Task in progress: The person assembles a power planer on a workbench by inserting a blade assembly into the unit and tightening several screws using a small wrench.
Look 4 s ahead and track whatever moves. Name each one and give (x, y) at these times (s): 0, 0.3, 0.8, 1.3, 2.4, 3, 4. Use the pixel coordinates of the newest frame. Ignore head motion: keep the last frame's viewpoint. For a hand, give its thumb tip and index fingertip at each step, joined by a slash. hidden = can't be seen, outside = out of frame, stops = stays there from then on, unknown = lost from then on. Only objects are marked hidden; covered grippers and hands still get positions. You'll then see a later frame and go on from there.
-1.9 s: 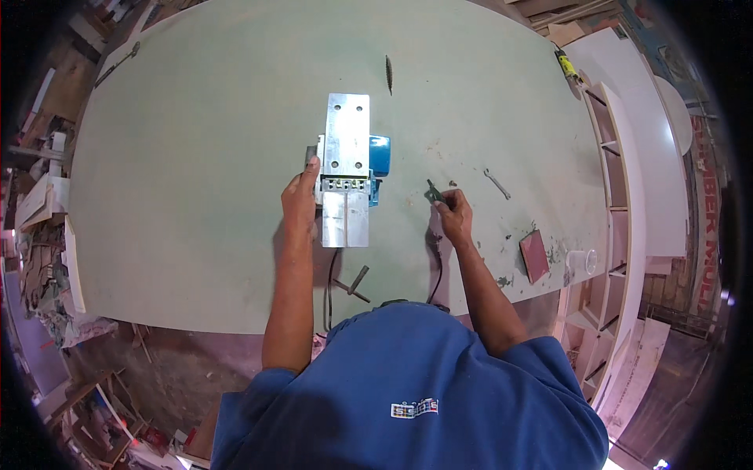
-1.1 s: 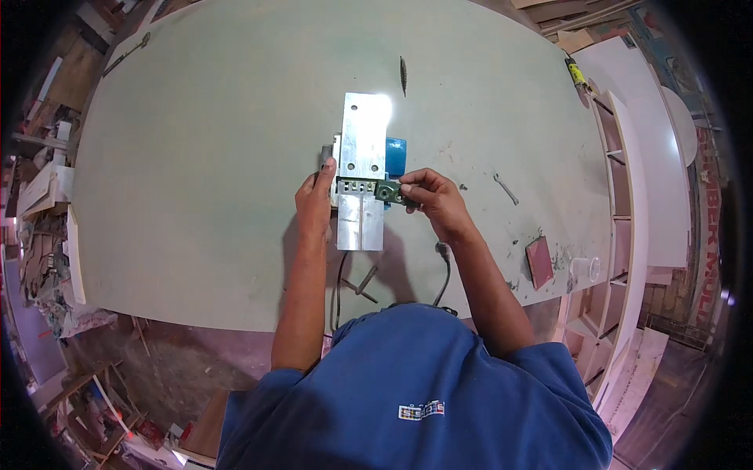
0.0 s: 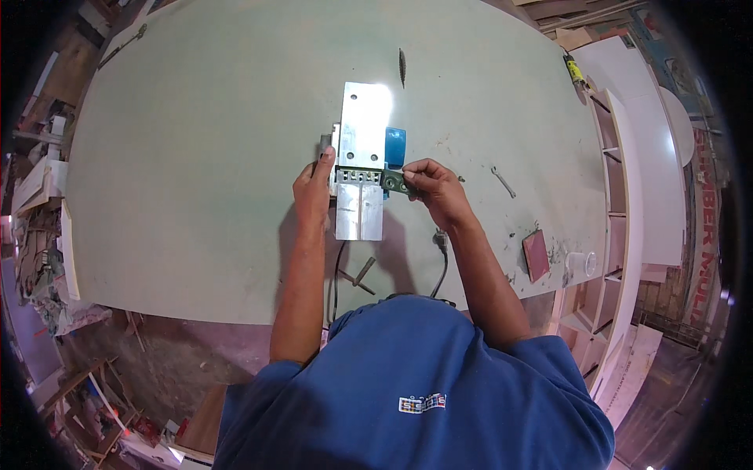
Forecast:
dark green three-hole blade plate: (400, 182) (402, 178) (394, 179) (398, 186) (377, 177) (373, 177) (365, 175)
right hand: (408, 174)/(407, 173) (410, 170)/(410, 169) (402, 172)/(402, 169) (411, 178)/(412, 179) (393, 172)/(403, 172) (393, 174)/(399, 172) (384, 171)/(394, 174)

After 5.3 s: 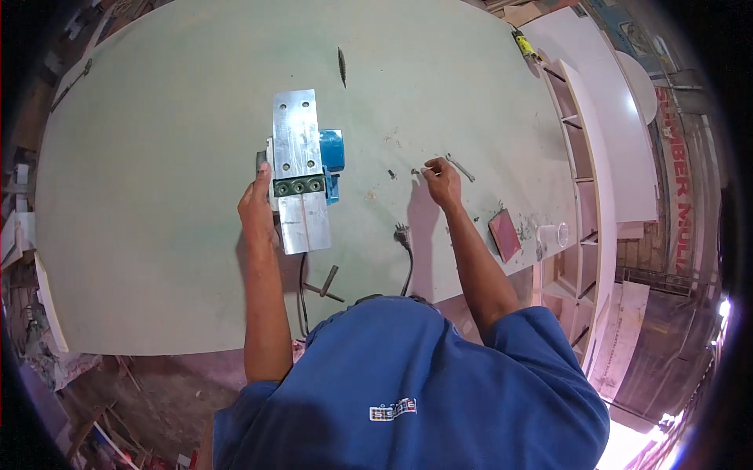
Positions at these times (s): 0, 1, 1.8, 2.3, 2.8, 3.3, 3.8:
dark green three-hole blade plate: (299, 186) (307, 182) (309, 181) (309, 181) (303, 179) (307, 175) (309, 173)
small dark bolt: (415, 172) (322, 181) (318, 182) (318, 180) (314, 180) hidden hidden
left hand: (265, 164)/(278, 169) (271, 164)/(285, 174) (273, 163)/(285, 173) (271, 162)/(285, 172) (278, 163)/(284, 172) (291, 176)/(284, 169) (292, 176)/(284, 169)
right hand: (424, 167)/(430, 166) (331, 182)/(330, 177) (324, 182)/(326, 179) (327, 180)/(323, 179) (318, 180)/(329, 173) (316, 174)/(328, 165) (316, 170)/(329, 168)

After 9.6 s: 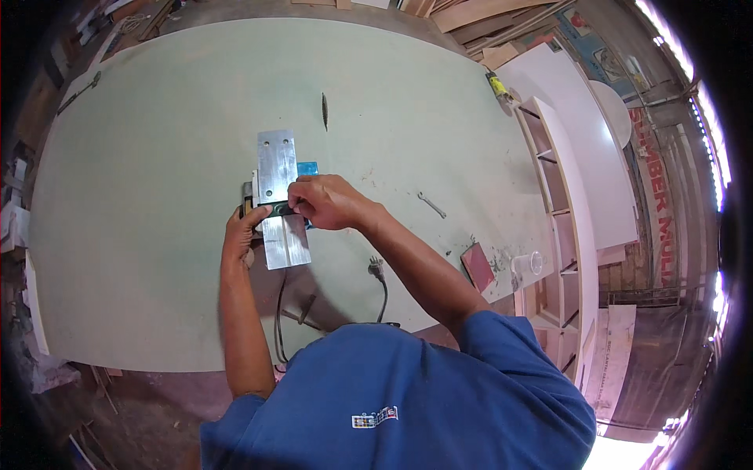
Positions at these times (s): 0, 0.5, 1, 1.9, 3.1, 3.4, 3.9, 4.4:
small dark bolt: (448, 253) (448, 253) (448, 253) (448, 253) (445, 249) (405, 227) (250, 208) (241, 218)
left hand: (267, 207)/(262, 202) (264, 208)/(260, 203) (264, 207)/(261, 202) (264, 207)/(261, 203) (248, 193)/(261, 194) (247, 195)/(263, 199) (256, 192)/(268, 202) (258, 189)/(267, 208)
right hand: (300, 209)/(301, 205) (298, 208)/(299, 202) (294, 208)/(298, 202) (296, 209)/(299, 205) (444, 249)/(449, 247) (407, 219)/(407, 218) (284, 198)/(276, 193) (279, 204)/(273, 204)

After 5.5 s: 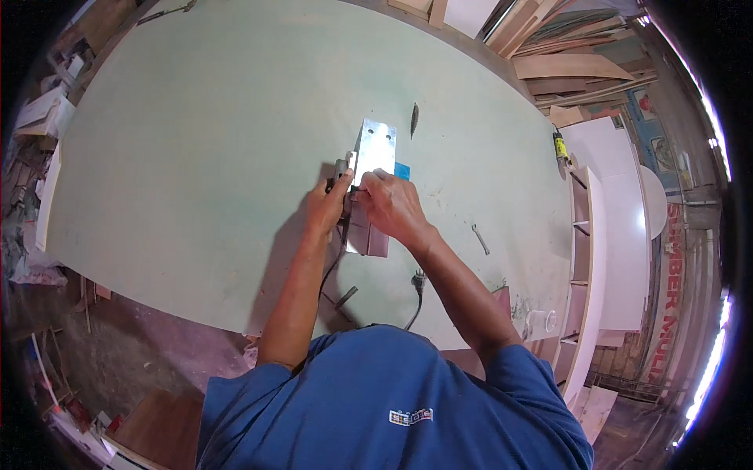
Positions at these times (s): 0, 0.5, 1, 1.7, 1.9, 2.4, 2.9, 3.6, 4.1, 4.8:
left hand: (348, 172)/(348, 188) (348, 172)/(346, 190) (347, 173)/(344, 189) (347, 171)/(345, 187) (349, 171)/(346, 188) (343, 170)/(343, 187) (335, 178)/(342, 187) (336, 175)/(327, 167) stops

